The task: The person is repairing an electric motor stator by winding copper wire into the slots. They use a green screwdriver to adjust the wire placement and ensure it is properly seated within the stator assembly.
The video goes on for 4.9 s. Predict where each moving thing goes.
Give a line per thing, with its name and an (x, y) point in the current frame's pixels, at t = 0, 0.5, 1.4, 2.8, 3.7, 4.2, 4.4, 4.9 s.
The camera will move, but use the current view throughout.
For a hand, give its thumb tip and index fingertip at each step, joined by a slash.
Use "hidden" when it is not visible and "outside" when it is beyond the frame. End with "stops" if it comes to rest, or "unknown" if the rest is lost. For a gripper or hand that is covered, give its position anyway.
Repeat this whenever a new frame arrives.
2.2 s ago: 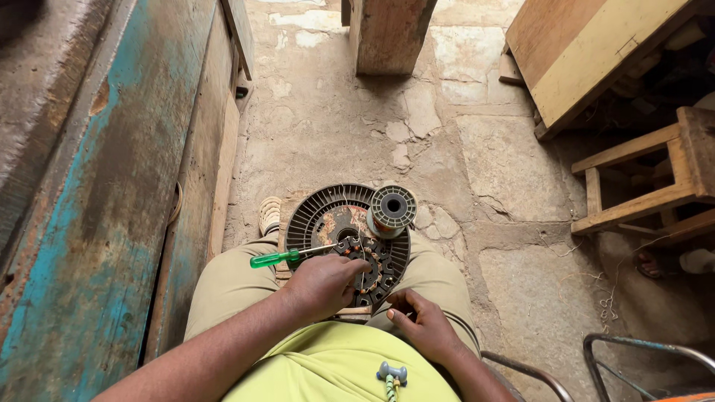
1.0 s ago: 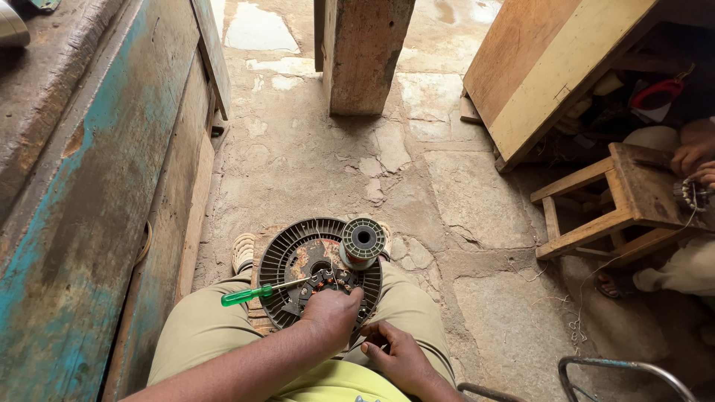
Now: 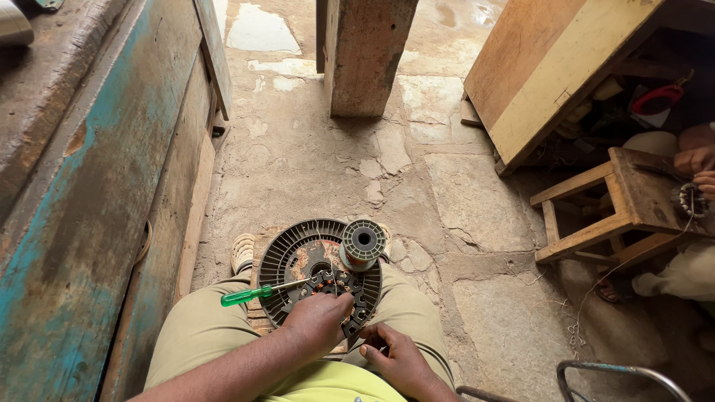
left hand: (335, 330)/(342, 313) (334, 329)/(340, 308) (338, 331)/(345, 311) (333, 332)/(337, 311) (339, 329)/(347, 310) (345, 329)/(344, 326) (344, 332)/(339, 331) (334, 327)/(324, 326)

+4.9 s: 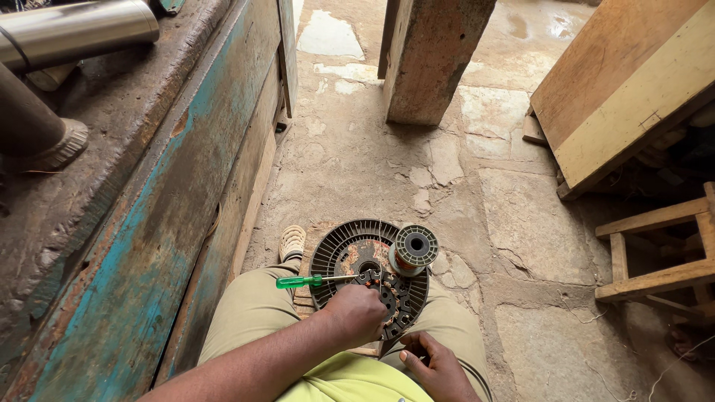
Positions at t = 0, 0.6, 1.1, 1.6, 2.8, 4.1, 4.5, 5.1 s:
thin pale winding strand: (380, 279) (381, 279) (382, 279) (381, 274) (385, 274) (376, 273) (371, 238) (370, 279)
left hand: (375, 326)/(365, 324) (380, 331)/(384, 325) (382, 334)/(381, 325) (384, 334)/(385, 320) (390, 313)/(394, 299) (402, 241)/(401, 227) (397, 174)/(392, 155) (340, 228)/(334, 214)

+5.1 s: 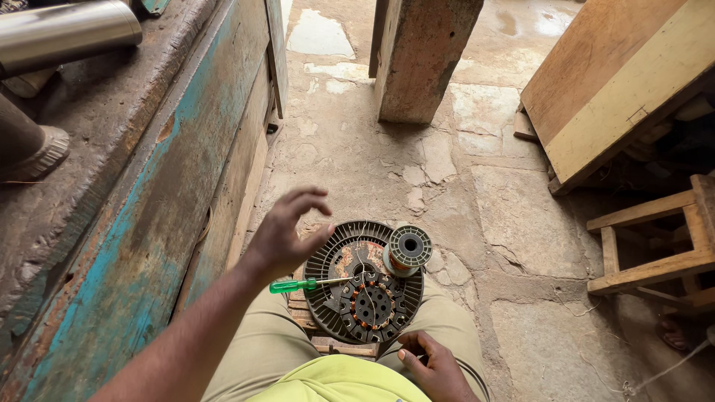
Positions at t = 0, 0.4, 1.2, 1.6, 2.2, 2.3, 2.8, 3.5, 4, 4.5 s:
thin pale winding strand: (364, 279) (364, 279) (369, 293) stops
left hand: (333, 230)/(326, 216) (284, 263)/(281, 258) (272, 264)/(271, 262) (272, 263)/(273, 261) (278, 264)/(278, 263) (279, 265)/(279, 264) (285, 270)/(285, 269) (290, 268)/(292, 264) (291, 268)/(294, 266) (280, 268)/(284, 264)
right hand: (401, 354)/(402, 343) (413, 343)/(411, 336) (384, 333)/(382, 318) (382, 332)/(382, 323) (378, 333)/(380, 326) (379, 335)/(380, 325) (377, 337)/(377, 321) (377, 337)/(378, 325) (378, 339)/(377, 327) (377, 337)/(376, 321)

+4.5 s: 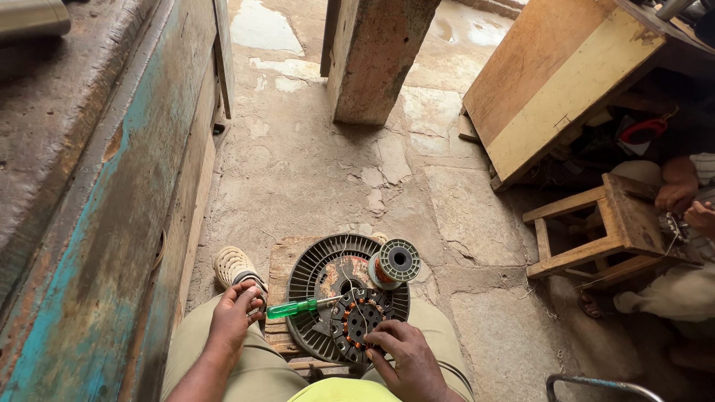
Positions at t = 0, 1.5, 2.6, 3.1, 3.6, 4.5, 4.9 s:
left hand: (252, 290)/(255, 284) (278, 310)/(276, 303) (287, 319)/(285, 311) stops
right hand: (370, 355)/(367, 338) (372, 361)/(369, 339) (367, 347)/(369, 338) (376, 329)/(380, 326) (367, 348)/(365, 340) stops

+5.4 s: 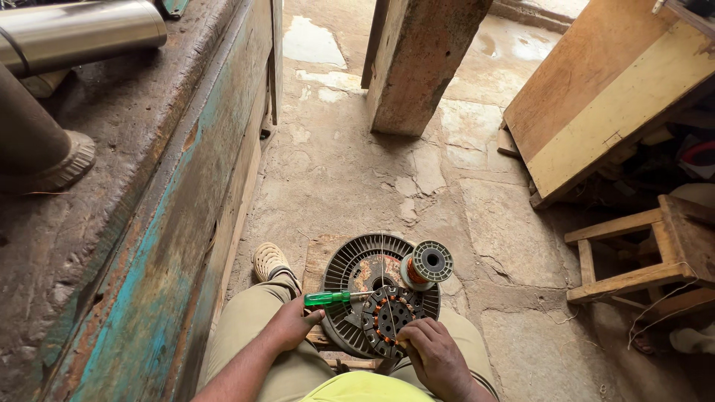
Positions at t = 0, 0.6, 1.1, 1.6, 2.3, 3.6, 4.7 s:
thin pale winding strand: (389, 304) (387, 304) (383, 294) (398, 319) (468, 350) (409, 318) (407, 313)
left hand: (323, 313)/(319, 304) (324, 313)/(319, 303) (318, 313)/(318, 307) (316, 315)/(315, 315) (316, 318)/(311, 322) (324, 309)/(323, 302) (325, 312)/(321, 304)
right hand: (402, 343)/(402, 336) (403, 346)/(403, 339) (406, 361)/(407, 355) (424, 382)/(450, 378) outside (399, 347)/(411, 343) (398, 344)/(408, 343)

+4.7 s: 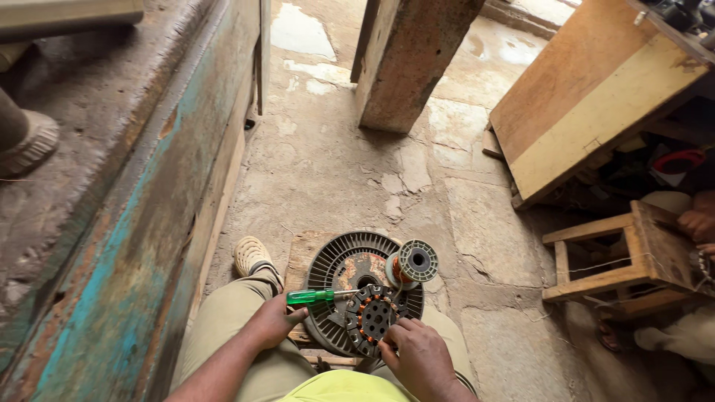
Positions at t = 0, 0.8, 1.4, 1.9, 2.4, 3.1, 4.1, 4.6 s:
thin pale winding strand: (390, 315) (387, 313) (384, 317) (392, 300) (391, 312) (386, 310) (383, 326) (386, 332)
left hand: (307, 312)/(303, 303) (304, 310)/(302, 302) (303, 311)/(302, 304) (304, 310)/(301, 304) (305, 311)/(302, 306) (302, 303)/(301, 291) (387, 349)/(382, 326) (387, 346)/(386, 329)
right hand: (380, 346)/(391, 346) (393, 331)/(399, 332) (384, 346)/(388, 342) (386, 343)/(391, 341) (392, 349)/(395, 339) (381, 342)/(377, 340) (380, 341)/(381, 333) (379, 358)/(392, 346)

